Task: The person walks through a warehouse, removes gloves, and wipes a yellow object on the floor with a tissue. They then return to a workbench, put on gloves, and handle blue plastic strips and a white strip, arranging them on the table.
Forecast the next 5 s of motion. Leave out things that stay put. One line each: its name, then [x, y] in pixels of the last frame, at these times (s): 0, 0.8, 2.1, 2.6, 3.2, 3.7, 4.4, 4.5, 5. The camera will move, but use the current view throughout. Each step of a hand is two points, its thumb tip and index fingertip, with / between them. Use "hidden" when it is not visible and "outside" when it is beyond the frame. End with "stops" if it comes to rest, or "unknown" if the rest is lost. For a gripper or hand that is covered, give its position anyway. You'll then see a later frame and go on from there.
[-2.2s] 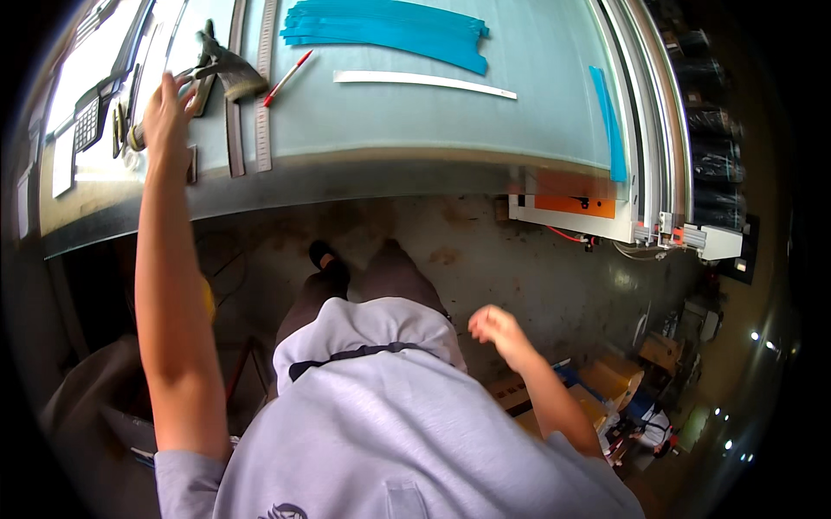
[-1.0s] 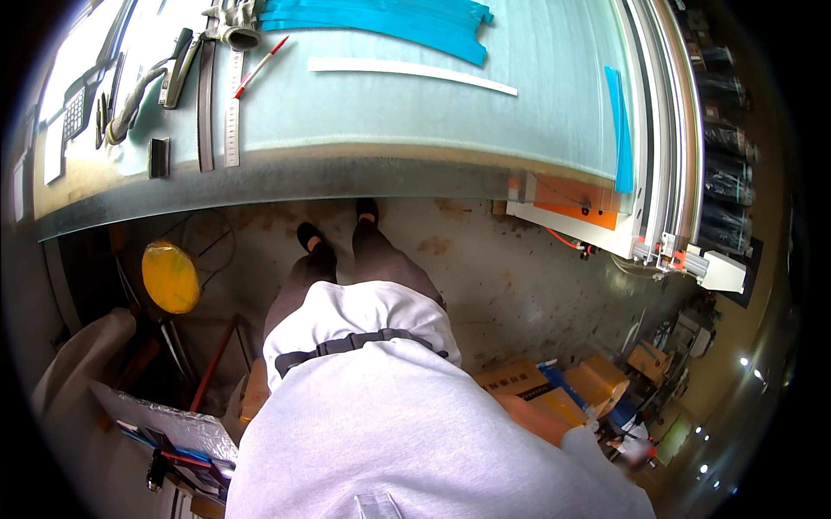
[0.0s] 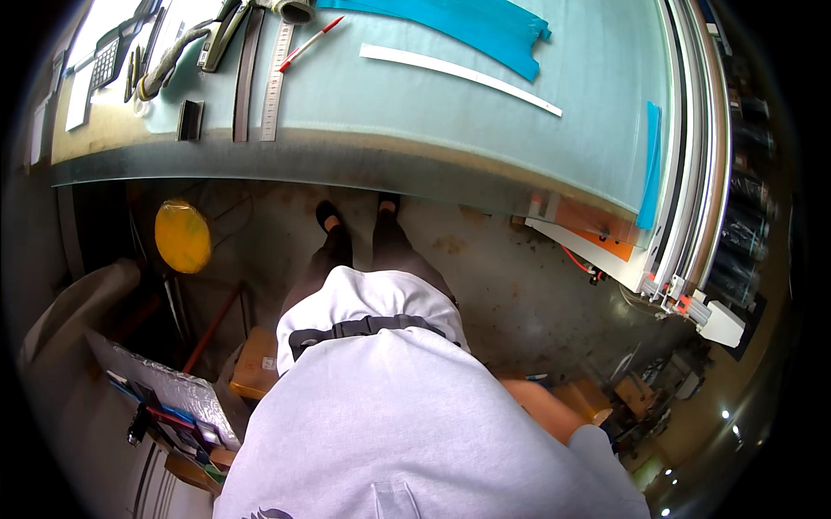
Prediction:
grey knit glove with yellow cuff: [291, 8] [291, 8] [281, 48] [248, 80] [187, 122] [182, 132] [231, 64] [230, 91] [253, 175]
grey knit glove with yellow cuff: [164, 67] [164, 67] [164, 67] [164, 67] [164, 67] [164, 67] [147, 127] [137, 180] [157, 242]
left hand: [290, 407]/[291, 401] [311, 346]/[311, 344] [271, 68]/[260, 47] [212, 95]/[210, 96] [142, 174]/[146, 168] [143, 169]/[146, 169] [117, 175]/[110, 162] [126, 180]/[124, 167] [155, 240]/[160, 231]
right hand: [470, 406]/[464, 398] [405, 318]/[398, 319] [282, 35]/[264, 46] [222, 111]/[210, 86] [97, 156]/[89, 144] [128, 156]/[124, 148] [157, 103]/[148, 108] [142, 148]/[136, 144] [155, 231]/[165, 228]

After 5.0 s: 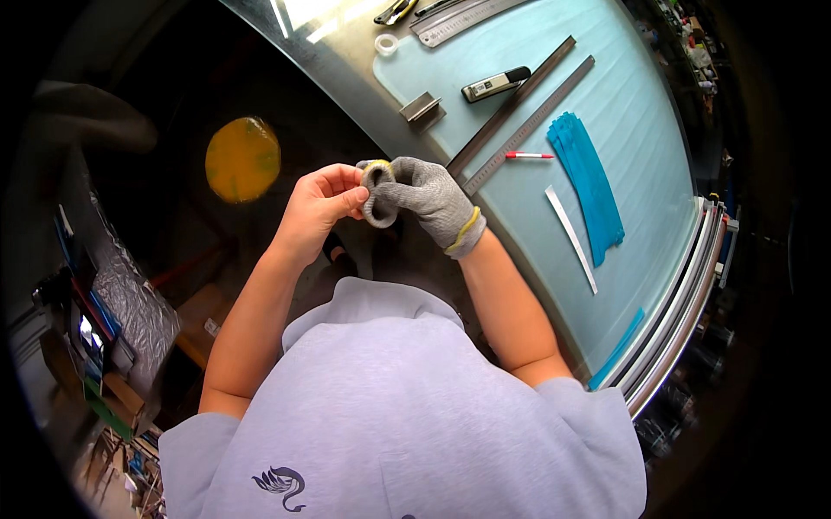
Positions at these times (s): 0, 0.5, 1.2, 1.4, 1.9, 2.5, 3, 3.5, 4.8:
grey knit glove with yellow cuff: [435, 202] [409, 198] [430, 208] [456, 230] [463, 237] [454, 239] [427, 198] [402, 215] [488, 235]
grey knit glove with yellow cuff: [378, 192] [348, 186] [349, 185] [401, 208] [403, 210] [401, 210] [380, 158] [339, 150] [216, 311]
left hand: [366, 185]/[371, 181] [325, 171]/[328, 174] [292, 275]/[293, 273] [295, 339]/[291, 342] [313, 297]/[309, 290] [375, 272]/[373, 264] [372, 211]/[387, 184] [323, 176]/[328, 157] [220, 277]/[228, 278]
right hand: [382, 182]/[378, 184] [354, 177]/[350, 171] [384, 181]/[398, 190] [411, 207]/[427, 215] [421, 213]/[430, 216] [417, 214]/[424, 218] [389, 172]/[395, 172] [362, 199]/[373, 197] [460, 210]/[475, 212]

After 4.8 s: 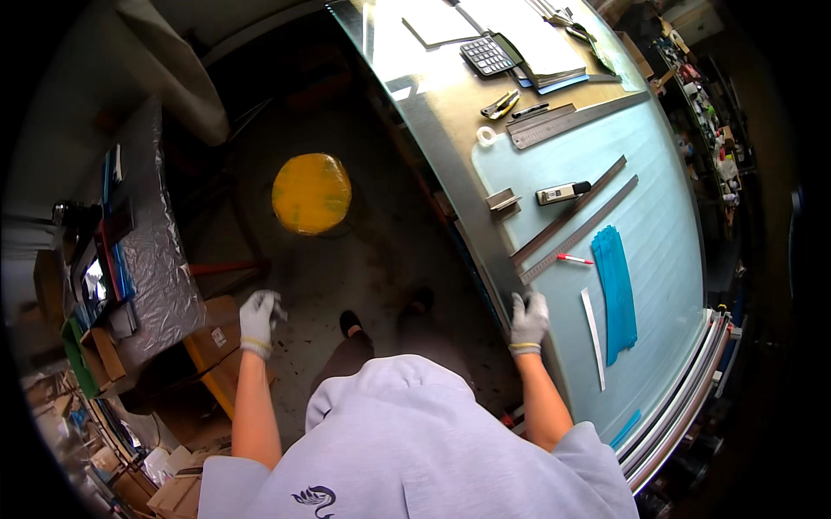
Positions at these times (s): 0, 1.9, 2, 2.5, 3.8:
grey knit glove with yellow cuff: [528, 322] [531, 356] [543, 395] [544, 407] [542, 407]
grey knit glove with yellow cuff: [258, 320] [279, 360] [316, 335] [487, 265] [484, 255]
left hand: [272, 292]/[278, 296] [298, 343]/[296, 343] [334, 319]/[332, 311] [510, 261]/[514, 246] [500, 253]/[510, 233]
right hand: [510, 296]/[521, 300] [533, 332]/[539, 333] [547, 371]/[550, 375] [555, 386]/[550, 395] [552, 385]/[547, 395]

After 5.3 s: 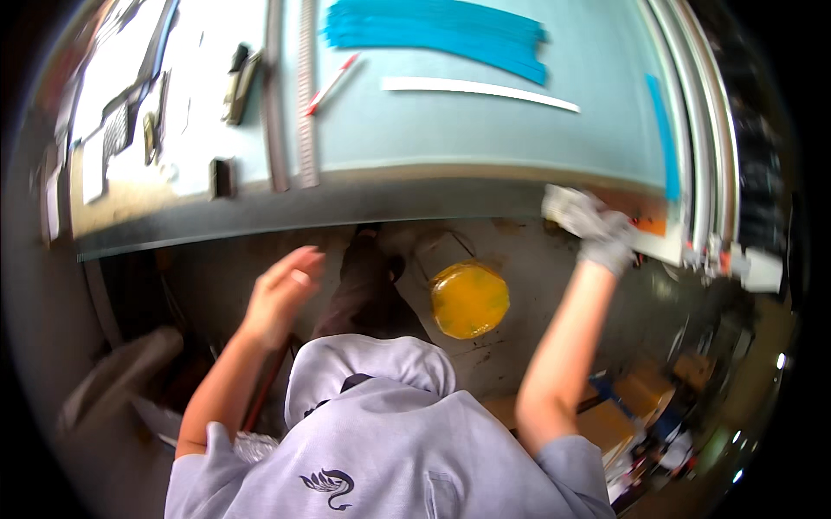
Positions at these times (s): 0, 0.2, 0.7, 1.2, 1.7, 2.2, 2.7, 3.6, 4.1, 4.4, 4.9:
grey knit glove with yellow cuff: [608, 241] [626, 294] [591, 316] [568, 301] [580, 367] [584, 307] [590, 207] [599, 204] [603, 203] [598, 209] [584, 195]
grey knit glove with yellow cuff: [571, 210] [598, 272] [556, 288] [517, 263] [559, 318] [556, 237] [466, 143] [459, 243] [338, 188] [348, 166] [360, 146]
left hand: [304, 274]/[309, 249] [280, 378]/[279, 372] [336, 353]/[334, 339] [339, 271]/[343, 263] [383, 185]/[395, 178] [482, 227]/[517, 201] [445, 155]/[437, 147] [447, 260]/[436, 265] [347, 238]/[329, 222] [338, 203]/[330, 189] [339, 185]/[337, 166]
right hand: [614, 209]/[599, 204] [643, 266]/[630, 266] [608, 282]/[595, 279] [596, 262]/[572, 251] [614, 351]/[604, 331] [625, 275]/[607, 245] [572, 181]/[575, 182] [590, 174]/[591, 176] [589, 176]/[592, 178] [586, 183]/[587, 182] [577, 166]/[583, 165]

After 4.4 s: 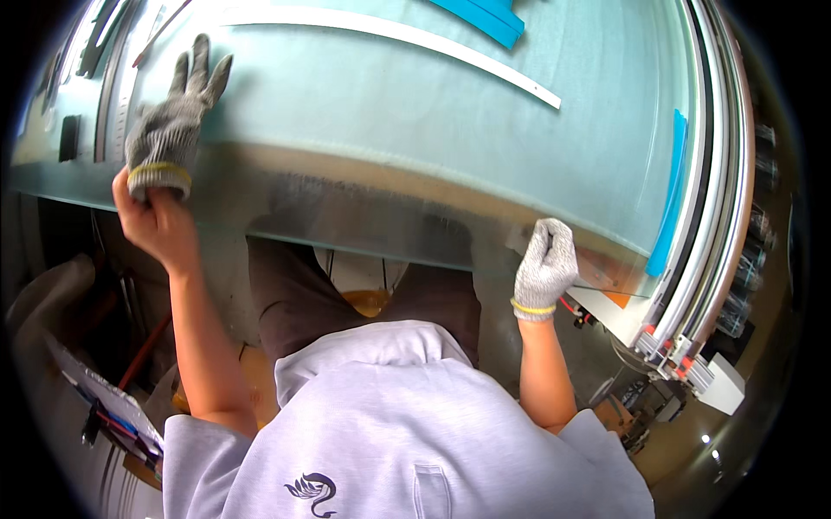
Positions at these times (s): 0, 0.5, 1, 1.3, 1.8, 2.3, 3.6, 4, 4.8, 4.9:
grey knit glove with yellow cuff: [544, 270] [530, 243] [525, 239] [530, 244] [534, 244] [535, 243] [556, 253] [561, 267] [465, 308] [378, 319]
grey knit glove with yellow cuff: [170, 130] [192, 102] [191, 107] [194, 109] [193, 111] [190, 108] [174, 120] [148, 144] [250, 290] [286, 285]
left hand: [146, 180]/[138, 162] [165, 152]/[159, 129] [160, 156]/[157, 128] [163, 162]/[161, 131] [163, 163]/[161, 134] [161, 158]/[159, 128] [151, 160]/[146, 142] [130, 184]/[121, 174] [244, 302]/[240, 306] [285, 287]/[279, 288]
right hand: [540, 225]/[542, 225] [535, 197]/[546, 198] [532, 196]/[542, 195] [536, 200]/[546, 199] [540, 202]/[549, 201] [543, 201]/[551, 201] [558, 217]/[566, 211] [560, 233]/[568, 218] [450, 272]/[443, 271] [345, 309]/[343, 296]

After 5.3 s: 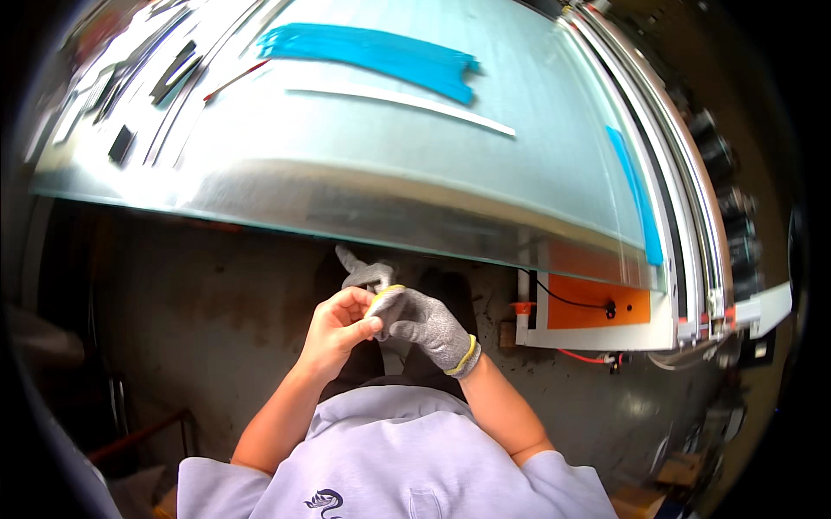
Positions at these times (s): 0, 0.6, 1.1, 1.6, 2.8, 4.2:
grey knit glove with yellow cuff: [436, 332] [494, 338] [510, 333] [489, 302] [462, 305] [503, 272]
grey knit glove with yellow cuff: [377, 288] [448, 313] [459, 307] [446, 239] [452, 209] [98, 200]
left hand: [381, 321]/[380, 306] [412, 316]/[418, 318] [438, 309]/[438, 313] [428, 300]/[444, 259] [475, 201]/[484, 160] [102, 166]/[97, 155]
right hand: [388, 327]/[381, 309] [483, 304]/[472, 306] [472, 304]/[490, 307] [455, 266]/[467, 272] [408, 298]/[421, 291] [472, 244]/[486, 229]

